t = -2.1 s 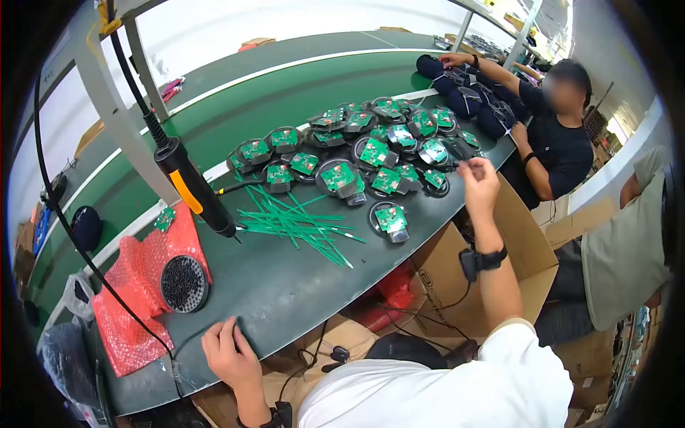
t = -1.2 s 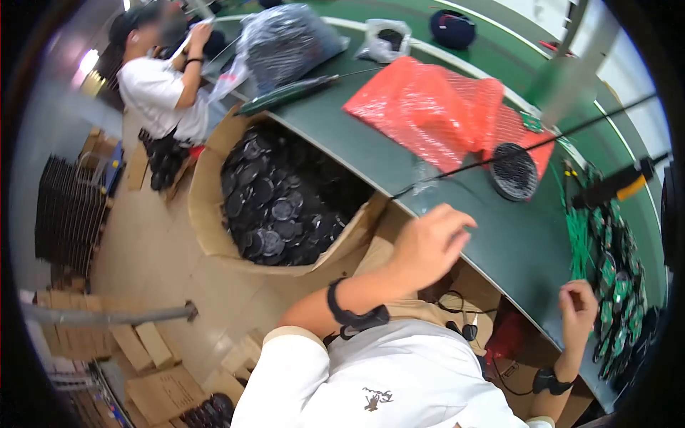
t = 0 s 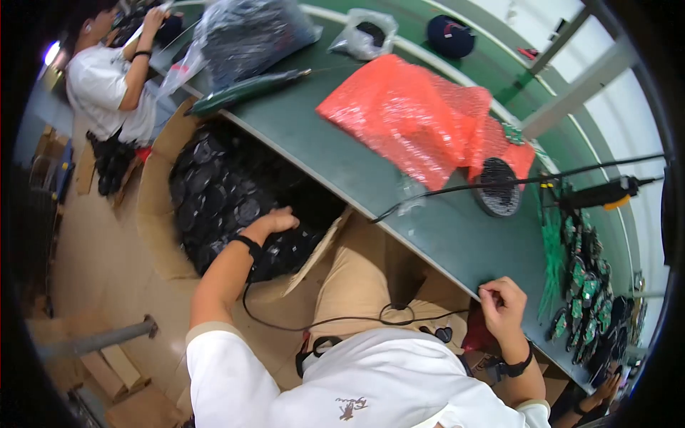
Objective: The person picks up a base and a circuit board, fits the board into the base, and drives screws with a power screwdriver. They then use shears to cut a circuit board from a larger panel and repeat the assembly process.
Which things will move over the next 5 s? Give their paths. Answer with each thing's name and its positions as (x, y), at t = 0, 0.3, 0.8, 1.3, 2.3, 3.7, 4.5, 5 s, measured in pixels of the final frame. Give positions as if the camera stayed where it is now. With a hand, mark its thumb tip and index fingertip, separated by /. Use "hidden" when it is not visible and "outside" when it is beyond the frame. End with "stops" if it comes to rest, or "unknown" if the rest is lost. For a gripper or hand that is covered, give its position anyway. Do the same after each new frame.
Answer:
green circuit board: (513, 133) (513, 133) (513, 136) (517, 128) (537, 296) (501, 258) (498, 255) (491, 262)
round black plastic base: hidden hidden hidden hidden (400, 199) (502, 273) (503, 266) (499, 264)
left hand: (297, 227)/(291, 218) (301, 224)/(291, 217) (295, 223)/(290, 225) (265, 217)/(260, 214) (423, 150)/(420, 138) (503, 264)/(504, 246) (488, 288)/(510, 234) (479, 294)/(504, 253)
right hand: (485, 289)/(486, 289) (532, 284)/(533, 283) (530, 155)/(530, 136) (531, 131)/(530, 126) (556, 300)/(552, 296) (530, 273)/(538, 256) (521, 256)/(519, 245) (506, 267)/(512, 256)

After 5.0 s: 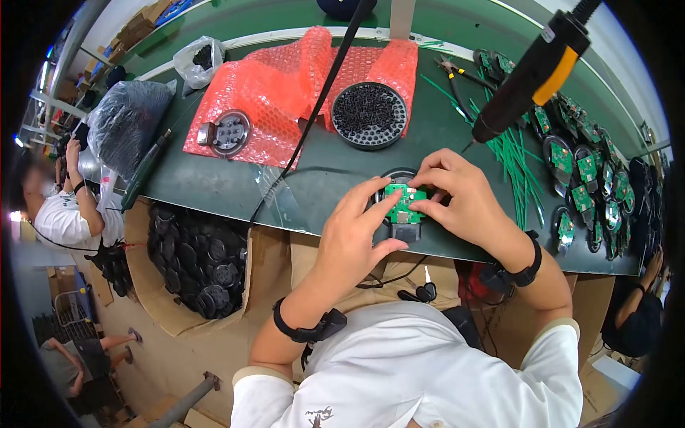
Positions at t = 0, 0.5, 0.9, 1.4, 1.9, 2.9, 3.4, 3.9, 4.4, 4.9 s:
green circuit board: (405, 202) (403, 183) hidden hidden hidden (399, 206) (399, 204) (406, 203) stops
round black plastic base: (402, 203) (406, 194) (408, 190) (410, 190) (409, 192) (397, 204) (397, 202) (404, 202) stops
left hand: (398, 247)/(397, 189) (402, 204)/(397, 172) (400, 200)/(396, 177) (399, 195)/(399, 168) (399, 196)/(400, 170) (403, 246)/(395, 204) (405, 246)/(395, 207) (409, 244)/(406, 204) (361, 118)/(357, 109) (362, 117)/(353, 114)
right hand: (418, 202)/(416, 186) (429, 212)/(419, 186) (422, 199)/(413, 176) (422, 200)/(412, 176) (422, 201)/(411, 177) (411, 204)/(406, 190) (413, 203)/(406, 188) (420, 201)/(413, 186) (488, 115)/(501, 88) (509, 111)/(478, 48)

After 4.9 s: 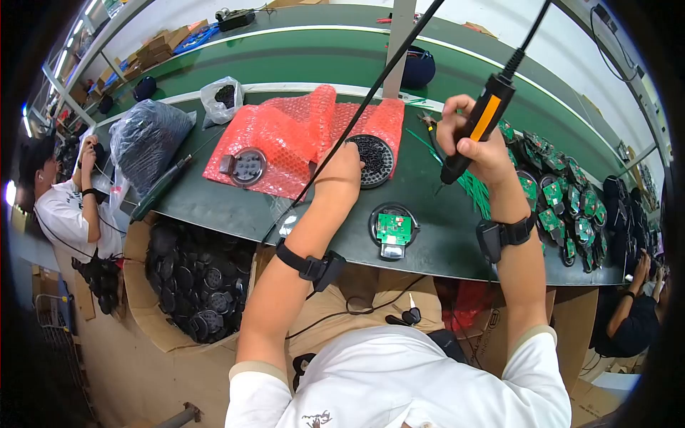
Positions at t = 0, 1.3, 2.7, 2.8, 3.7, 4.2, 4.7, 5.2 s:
black and orange power screwdriver: (478, 126) (470, 140) (458, 150) (460, 149) (441, 152) (438, 154) (436, 155) (426, 151)
left hand: (359, 162)/(351, 159) (368, 186)/(367, 180) (381, 223)/(381, 216) (382, 223)/(380, 216) (401, 259)/(390, 229) stops
right hand: (459, 148)/(442, 108) (438, 141)/(432, 129) (426, 154)/(418, 134) (426, 153)/(419, 133) (398, 157)/(400, 139) (396, 161)/(397, 142) (394, 165)/(395, 144) (384, 169)/(386, 145)

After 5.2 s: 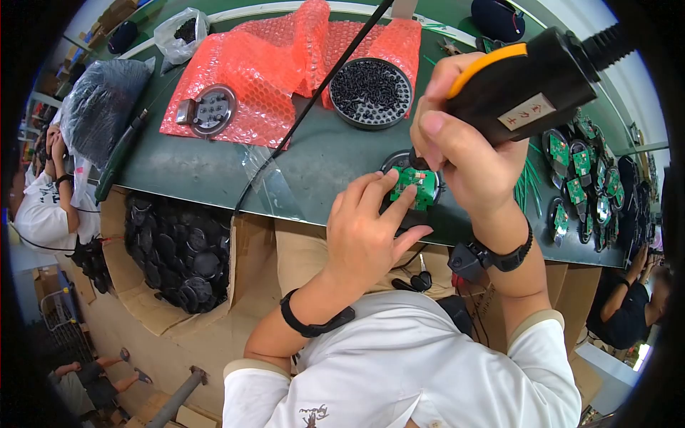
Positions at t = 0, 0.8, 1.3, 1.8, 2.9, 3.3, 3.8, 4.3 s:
green circuit board: (413, 187) (414, 187) (413, 189) (447, 208) (483, 225) hidden hidden hidden
round black plastic base: (412, 187) (412, 187) (413, 187) (444, 220) (480, 237) hidden hidden hidden
black and orange power screwdriver: (508, 94) (505, 102) (536, 73) (558, 47) stops
left hand: (419, 231)/(411, 191) (418, 232)/(409, 191) (394, 230)/(413, 189) (434, 230)/(442, 204) (470, 249)/(478, 217) (440, 193)/(439, 190) (430, 197)/(436, 192) (329, 251)/(316, 260)
right hand: (427, 112)/(430, 71) (419, 131)/(434, 108) (489, 83)/(473, 21) (455, 233)/(469, 202) (492, 238)/(505, 226) (606, 237)/(610, 241) (624, 233)/(624, 234) (626, 211)/(627, 206)

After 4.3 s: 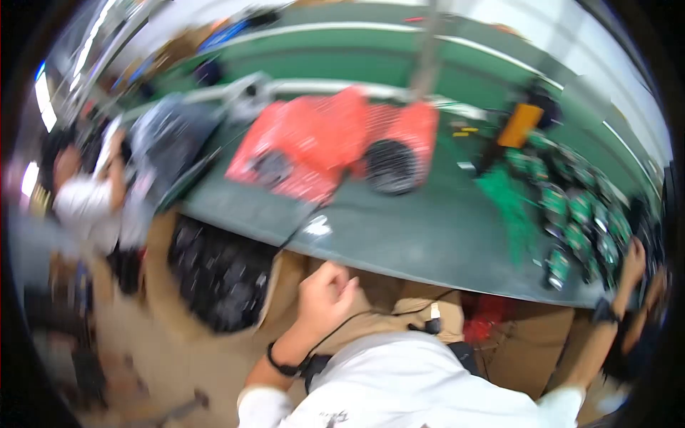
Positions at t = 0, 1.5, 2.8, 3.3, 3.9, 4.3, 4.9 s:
round black plastic base: (271, 168) (271, 168) (271, 168) (274, 162) (471, 240) (498, 232) (496, 231)
round black plastic base: hidden hidden (448, 220) (458, 204) stops
round black plastic base: hidden hidden (419, 242) (415, 217) stops
red bubble wrap bag: (326, 141) (326, 141) (326, 141) (326, 141) (326, 141) (316, 131) (271, 76)
round dish of black screws: (391, 166) (391, 166) (391, 166) (391, 166) (391, 166) (391, 166) (357, 179)
left hand: (353, 279)/(342, 284) (263, 227)/(256, 219) (444, 209)/(437, 191) (284, 167)/(265, 144) (335, 169)/(322, 152) (243, 120)/(235, 118) (183, 14)/(164, 9)
right hand: (633, 243)/(634, 238) (450, 262)/(447, 260) (483, 238)/(489, 220) (417, 272)/(413, 247) (487, 244)/(494, 221) (512, 248)/(523, 236) (380, 221)/(386, 181)

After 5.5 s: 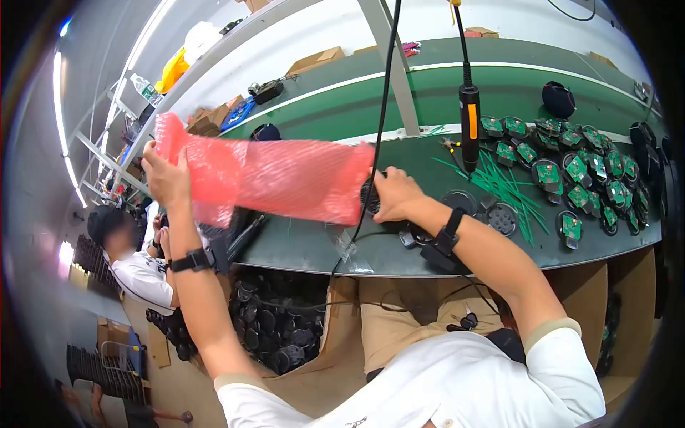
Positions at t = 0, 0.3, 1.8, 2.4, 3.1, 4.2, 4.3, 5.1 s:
red bubble wrap bag: (268, 179) (294, 237) (323, 235) (345, 235) (330, 247) (336, 247) stops
round dish of black screws: (377, 196) (392, 194) stops
yellow and black cutting pliers: (452, 147) (452, 147) (452, 147) (481, 138) (539, 122) (428, 277) stops
left hand: (176, 148)/(161, 144) (283, 252)/(280, 250) (355, 277)/(352, 270) (355, 279)/(347, 280) (364, 289)/(364, 272) (393, 289)/(401, 259) stops
right hand: (378, 220)/(376, 177) (389, 220)/(388, 210) (362, 263)/(359, 259) (489, 164)/(489, 163) (526, 128)/(530, 117) (430, 306)/(424, 293) (431, 306)/(424, 293) (426, 301)/(426, 296)

